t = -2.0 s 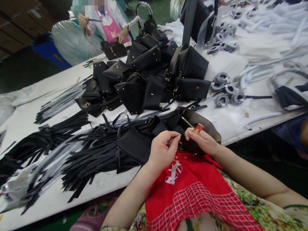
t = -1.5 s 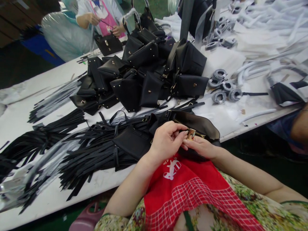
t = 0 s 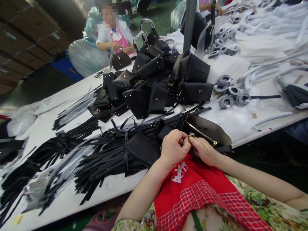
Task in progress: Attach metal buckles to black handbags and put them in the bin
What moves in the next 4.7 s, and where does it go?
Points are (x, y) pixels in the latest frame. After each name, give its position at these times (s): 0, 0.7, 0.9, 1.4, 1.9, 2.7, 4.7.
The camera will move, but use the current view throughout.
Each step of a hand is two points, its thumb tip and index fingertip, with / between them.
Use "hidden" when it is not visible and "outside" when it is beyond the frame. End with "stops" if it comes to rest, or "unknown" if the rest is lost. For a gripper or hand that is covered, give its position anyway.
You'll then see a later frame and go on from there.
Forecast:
left hand: (185, 140)/(187, 142) (189, 143)/(188, 138) (187, 144)/(187, 143) (185, 137)/(186, 138) (191, 134)/(191, 138) (175, 133)/(179, 132) unknown
right hand: (190, 138)/(193, 149) (187, 142)/(190, 152) (185, 143)/(188, 152) (188, 139)/(192, 151) (189, 140)/(195, 151) (203, 128)/(191, 131) unknown

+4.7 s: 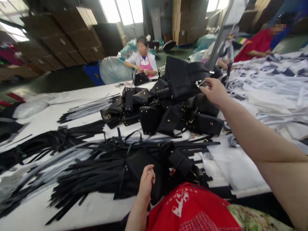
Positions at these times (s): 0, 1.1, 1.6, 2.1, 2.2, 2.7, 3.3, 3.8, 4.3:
black handbag with gold hardware: (180, 162) (176, 167) (180, 165) (180, 164) (179, 164) (178, 163) stops

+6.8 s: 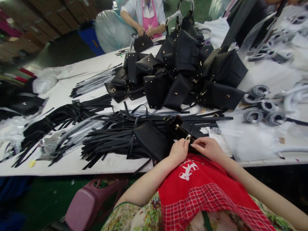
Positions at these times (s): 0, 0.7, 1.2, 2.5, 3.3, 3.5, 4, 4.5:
black handbag with gold hardware: (187, 133) (193, 128) (193, 124) (195, 124) (196, 121) (221, 127) (207, 162) (209, 163)
left hand: (187, 141)/(187, 147) (164, 135)/(167, 141) (179, 130)/(181, 134) (161, 134)/(160, 137) (166, 141)/(166, 141) (167, 145)/(167, 146) (186, 153)/(180, 158) (206, 166)/(206, 155)
right hand: (192, 145)/(194, 145) (204, 124)/(206, 130) (196, 131)/(201, 126) (201, 127)/(210, 122) (199, 128)/(203, 129) (222, 124)/(225, 128) (195, 147)/(205, 148) (194, 145)/(193, 150)

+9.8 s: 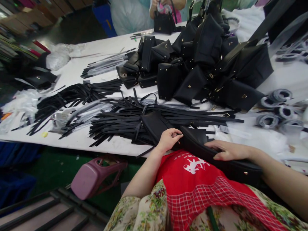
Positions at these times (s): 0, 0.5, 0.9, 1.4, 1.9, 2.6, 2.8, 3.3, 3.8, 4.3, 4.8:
black handbag with gold hardware: (217, 155) (217, 155) (216, 154) (217, 154) (210, 152) (252, 25) (214, 43) stops
black handbag with gold hardware: (156, 126) (156, 126) (156, 126) (156, 126) (156, 126) (156, 126) (156, 126) (159, 128) (192, 120) (212, 158) (215, 159)
left hand: (182, 136)/(181, 135) (178, 132)/(176, 134) (174, 141)/(178, 140) (181, 144)/(179, 143) (168, 137)/(165, 139) (157, 130)/(158, 133) (145, 133)/(148, 134) (136, 144)/(140, 144) (145, 137)/(148, 137) (165, 138)/(167, 138) (178, 139)/(176, 137)
right hand: (213, 161)/(206, 158) (214, 160)/(203, 156) (214, 158)/(204, 156) (214, 159)/(203, 156) (218, 162)/(209, 156) (265, 42)/(267, 53) (195, 105)/(200, 105) (157, 146)/(158, 129) (202, 118)/(190, 117) (207, 147)/(204, 148) (204, 145)/(202, 146)

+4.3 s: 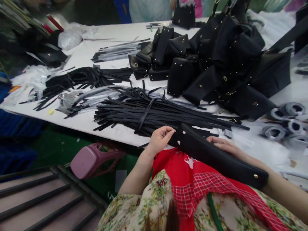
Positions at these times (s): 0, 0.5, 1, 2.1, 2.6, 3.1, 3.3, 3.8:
black handbag with gold hardware: (217, 157) (226, 162) (235, 157) (262, 152) (299, 159) hidden (286, 165) (230, 140)
left hand: (173, 132)/(174, 132) (186, 135)/(183, 133) (175, 134)/(171, 136) (178, 141)/(173, 142) (240, 173)/(240, 169) (215, 142)/(208, 143) (167, 119)/(163, 122) (145, 124)/(146, 125)
right hand: (213, 147)/(210, 148) (211, 144)/(208, 145) (212, 144)/(208, 145) (206, 137)/(202, 140) unknown

